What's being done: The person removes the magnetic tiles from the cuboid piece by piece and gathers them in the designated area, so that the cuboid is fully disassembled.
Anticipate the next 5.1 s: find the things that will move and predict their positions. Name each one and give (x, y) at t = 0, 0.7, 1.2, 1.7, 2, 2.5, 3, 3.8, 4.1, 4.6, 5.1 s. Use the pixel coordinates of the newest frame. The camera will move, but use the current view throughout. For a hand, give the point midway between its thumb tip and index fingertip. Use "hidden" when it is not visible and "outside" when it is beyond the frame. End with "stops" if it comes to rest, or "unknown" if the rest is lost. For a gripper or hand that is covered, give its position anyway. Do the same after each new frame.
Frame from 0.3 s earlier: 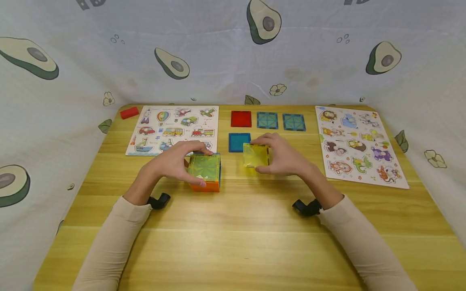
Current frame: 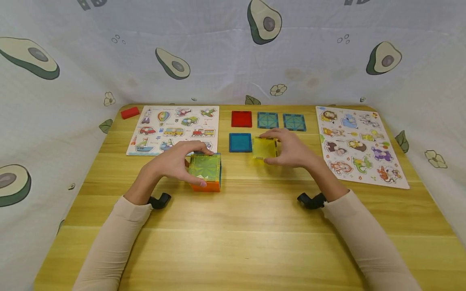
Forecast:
right hand: (271, 149) (275, 143) (275, 143) (274, 142) (268, 142) (239, 157) (227, 163) (221, 167) stops

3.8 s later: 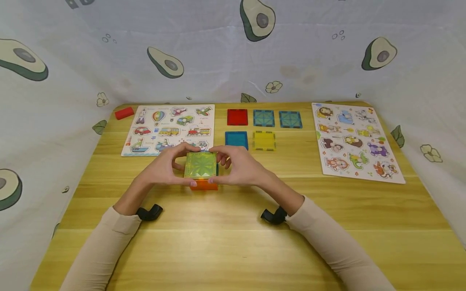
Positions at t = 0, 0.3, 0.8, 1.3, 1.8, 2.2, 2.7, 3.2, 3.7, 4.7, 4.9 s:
yellow square magnetic tile: (200, 165) (201, 165) (201, 164) (205, 164) (227, 150) (259, 140) (290, 137) (296, 139) stops
right hand: (217, 167) (218, 167) (217, 166) (219, 166) (242, 151) (275, 140) (304, 137) (311, 139) (309, 142) (278, 143) (262, 152)

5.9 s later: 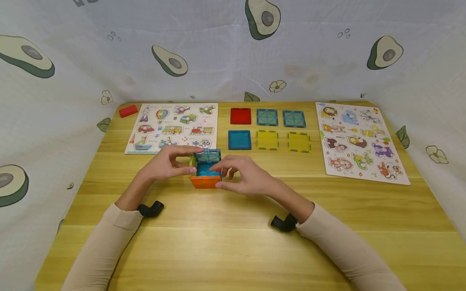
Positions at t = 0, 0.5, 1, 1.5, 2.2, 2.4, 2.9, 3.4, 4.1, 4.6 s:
orange square magnetic tile: (205, 182) (205, 182) (207, 181) (219, 174) (246, 166) (246, 166) (244, 166) (242, 169) stops
right hand: (221, 180) (214, 183) (214, 180) (230, 171) (257, 159) (257, 160) (253, 162) (249, 171) (249, 166) (238, 156)

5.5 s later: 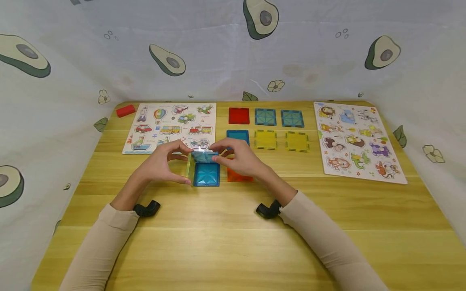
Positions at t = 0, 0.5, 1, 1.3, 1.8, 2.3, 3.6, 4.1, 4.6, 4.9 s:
light blue square magnetic tile: (205, 157) (205, 157) (208, 155) (212, 148) (232, 153) (262, 156) (270, 168) stops
right hand: (218, 155) (216, 155) (220, 152) (226, 145) (245, 147) (276, 148) (281, 170) (282, 169) (274, 160) (259, 160)

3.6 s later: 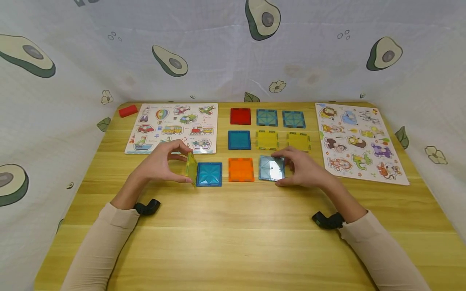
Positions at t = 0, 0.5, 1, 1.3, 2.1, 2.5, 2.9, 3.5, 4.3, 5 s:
dark blue square magnetic tile: (209, 174) (209, 174) (209, 174) (209, 174) (209, 174) (209, 174) (207, 174) (207, 176) (216, 171) (266, 160)
right hand: (282, 170) (283, 169) (275, 160) (260, 160) (226, 170) (220, 171) (213, 173) (211, 177) (220, 172) (269, 163)

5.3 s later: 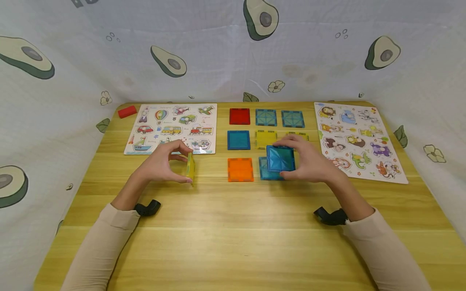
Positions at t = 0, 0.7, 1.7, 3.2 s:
dark blue square magnetic tile: (281, 158) (304, 163) (303, 167) (302, 167)
yellow square magnetic tile: (191, 169) (191, 169) (192, 170) (234, 196)
left hand: (198, 169) (198, 169) (201, 168) (252, 198)
right hand: (286, 161) (308, 164) (308, 169) (306, 169)

